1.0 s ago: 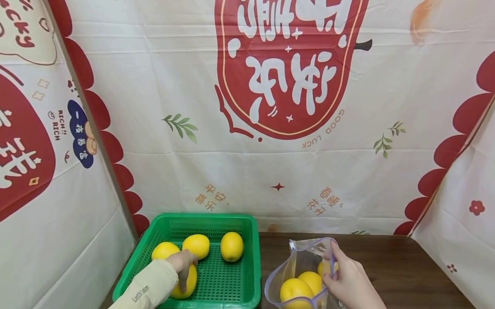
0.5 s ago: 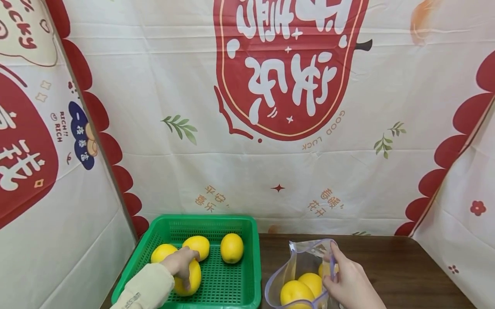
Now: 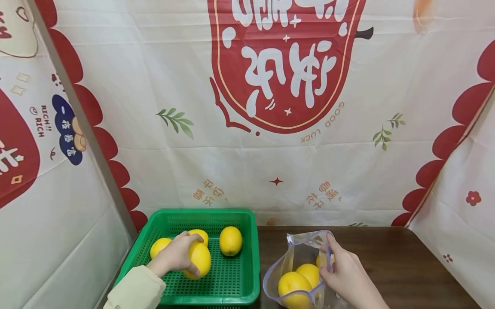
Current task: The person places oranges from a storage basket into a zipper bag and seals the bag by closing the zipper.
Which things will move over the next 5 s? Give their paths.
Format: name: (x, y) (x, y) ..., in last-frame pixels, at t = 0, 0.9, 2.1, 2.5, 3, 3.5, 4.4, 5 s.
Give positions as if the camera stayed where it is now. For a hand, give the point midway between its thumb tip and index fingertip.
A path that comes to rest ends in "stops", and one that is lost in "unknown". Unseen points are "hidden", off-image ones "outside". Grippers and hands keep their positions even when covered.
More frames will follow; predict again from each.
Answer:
yellow orange: (196, 260) (260, 232) (297, 241) (316, 254) stops
yellow orange: (162, 250) (162, 250) (162, 250) (162, 250) (162, 250) (172, 241) (174, 242) (175, 244)
clear zipper bag with purple seal: (300, 273) (304, 263) (304, 260) (310, 256) (315, 259) stops
left hand: (211, 259) (270, 240) (318, 248) (293, 241) (213, 217) (186, 230) (185, 241) (187, 241)
right hand: (331, 249) (326, 240) (328, 233) (338, 234) (349, 234) stops

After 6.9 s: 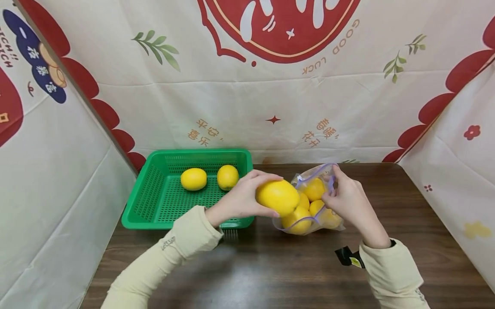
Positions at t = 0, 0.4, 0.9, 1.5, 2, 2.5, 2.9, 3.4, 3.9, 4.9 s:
yellow orange: (278, 198) (297, 202) (308, 194) (316, 189) stops
yellow orange: (193, 179) (193, 179) (193, 179) (193, 179) (193, 179) (194, 178) (194, 180) (197, 182) (196, 180) (265, 191)
left hand: (289, 198) (309, 200) (309, 193) (236, 173) (209, 172) (206, 178) (209, 177) (212, 180) (212, 179) (278, 191)

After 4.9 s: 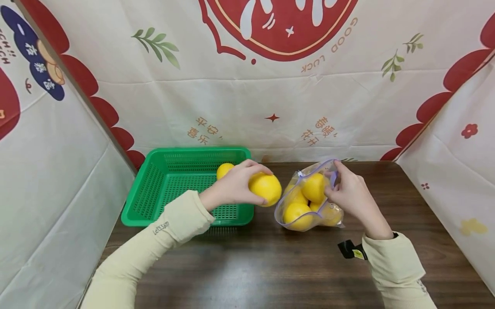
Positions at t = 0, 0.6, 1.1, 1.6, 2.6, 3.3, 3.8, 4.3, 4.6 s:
yellow orange: (265, 189) (302, 200) (309, 192) (305, 194) stops
yellow orange: (226, 173) (226, 173) (226, 173) (226, 173) hidden (228, 172) (249, 164) (301, 186) (305, 183)
left hand: (277, 189) (315, 198) (324, 185) (257, 158) unknown

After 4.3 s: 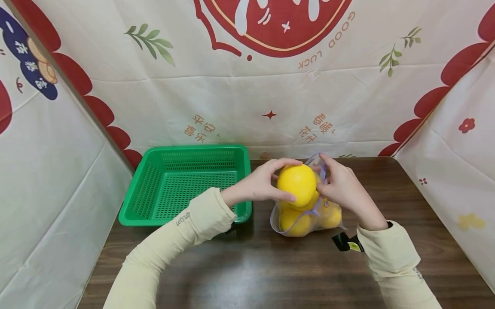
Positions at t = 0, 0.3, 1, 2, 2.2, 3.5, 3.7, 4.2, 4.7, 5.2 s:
yellow orange: (297, 185) (301, 182) (309, 191) (321, 201) (321, 201) (321, 201) (321, 201) (321, 201) (321, 201) hidden
clear zipper bag with purple seal: (307, 203) (306, 204) (306, 201) (310, 201) (309, 200) (300, 214) (301, 215) (299, 220) (302, 219) (307, 239)
left hand: (305, 179) (310, 181) (313, 180) (283, 170) (276, 166) (259, 185) (259, 188) (256, 186) (258, 176) (317, 166)

